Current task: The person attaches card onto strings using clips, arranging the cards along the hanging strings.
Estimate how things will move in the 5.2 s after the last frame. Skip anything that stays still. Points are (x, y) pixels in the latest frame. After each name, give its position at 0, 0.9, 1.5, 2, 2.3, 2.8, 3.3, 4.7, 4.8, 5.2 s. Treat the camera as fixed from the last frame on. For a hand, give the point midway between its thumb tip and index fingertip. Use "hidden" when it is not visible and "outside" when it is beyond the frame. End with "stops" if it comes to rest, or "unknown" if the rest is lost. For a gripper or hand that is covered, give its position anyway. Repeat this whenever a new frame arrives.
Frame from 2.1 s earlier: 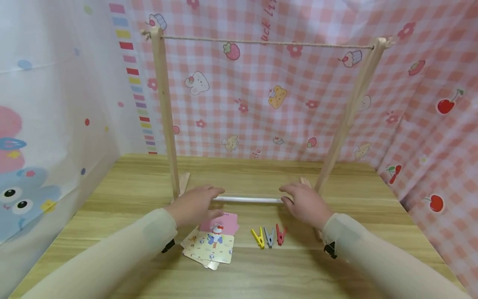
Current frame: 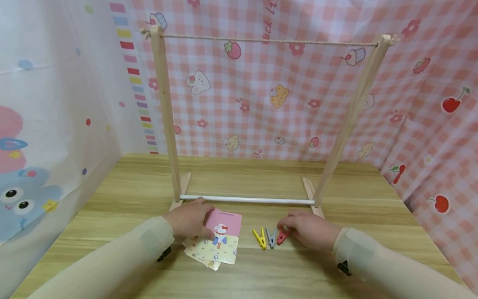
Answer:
pink and yellow rabbit card: (221, 236) (221, 234) (220, 230) (223, 218) (223, 205) (222, 181) (223, 165) (220, 134) (221, 130) (221, 120)
red clothespin: (282, 237) (283, 231) (284, 215) (283, 194) (283, 179) (280, 160) (277, 144) (268, 104) (267, 101) (265, 86)
left hand: (216, 221) (216, 212) (214, 202) (215, 195) (214, 185) (212, 165) (211, 149) (206, 120) (206, 117) (205, 106)
right hand: (281, 226) (284, 224) (283, 210) (281, 189) (281, 176) (280, 159) (278, 144) (271, 104) (270, 101) (268, 85)

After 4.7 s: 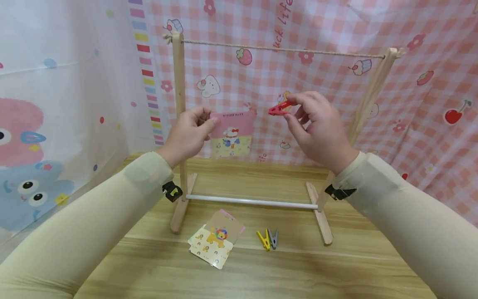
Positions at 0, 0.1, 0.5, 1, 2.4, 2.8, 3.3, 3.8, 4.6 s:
pink and yellow rabbit card: (232, 135) (232, 132) (233, 122) (236, 105) (239, 84) stops
red clothespin: (279, 109) (278, 106) (277, 91) (275, 72) (263, 44) (260, 42) (257, 43) (253, 45) (247, 48)
left hand: (218, 122) (218, 119) (218, 108) (219, 92) (221, 70) (221, 66) stops
right hand: (282, 109) (282, 105) (280, 91) (279, 71) (267, 42) (263, 39) (260, 41) (257, 42) (250, 46)

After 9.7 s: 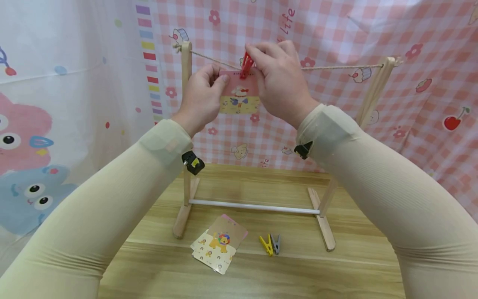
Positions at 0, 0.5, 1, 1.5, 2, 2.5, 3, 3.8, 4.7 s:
red clothespin: (246, 65) (247, 59) (245, 53) stops
left hand: (229, 80) (228, 77) (228, 72) (227, 72) (225, 95) (228, 133) (231, 169) (232, 220) (227, 232)
right hand: (246, 60) (247, 58) (255, 57) (273, 71) (284, 108) (284, 139) (280, 171) (275, 213) (272, 233)

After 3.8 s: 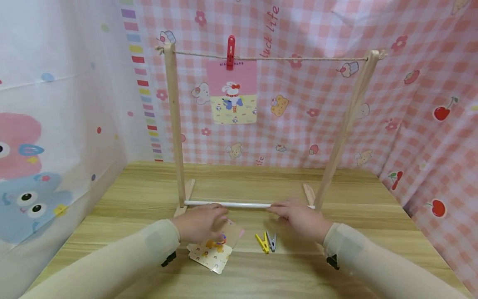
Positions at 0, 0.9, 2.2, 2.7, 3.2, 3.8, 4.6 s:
left hand: (227, 220) (223, 232) (224, 232) (224, 233) (224, 230) (225, 226) (225, 218)
right hand: (270, 210) (268, 231) (267, 233) (267, 234) (269, 233) (272, 234) (273, 229)

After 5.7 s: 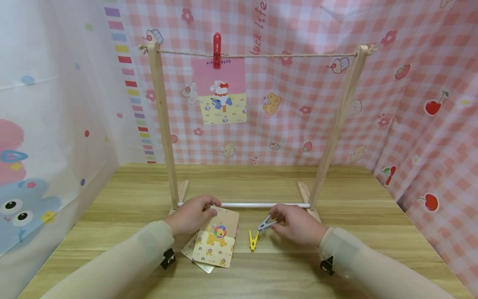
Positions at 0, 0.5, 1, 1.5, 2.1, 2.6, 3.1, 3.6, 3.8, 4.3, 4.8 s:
tan lion card: (217, 237) (219, 234) (223, 227) (225, 221) (229, 209) (234, 192) (238, 188) (244, 181) (246, 177) (249, 169) (251, 157)
gray clothespin: (267, 223) (266, 220) (266, 214) (266, 207) (266, 199) (270, 189) (271, 180) (275, 168) (276, 164) (278, 159) (281, 146)
left hand: (220, 206) (220, 205) (219, 204) (220, 200) (222, 193) (222, 184) (226, 178) (231, 171) (232, 168) (234, 160) (236, 149)
right hand: (267, 219) (268, 217) (268, 211) (268, 206) (270, 201) (273, 189) (275, 181) (277, 172) (279, 169) (282, 162) (285, 151)

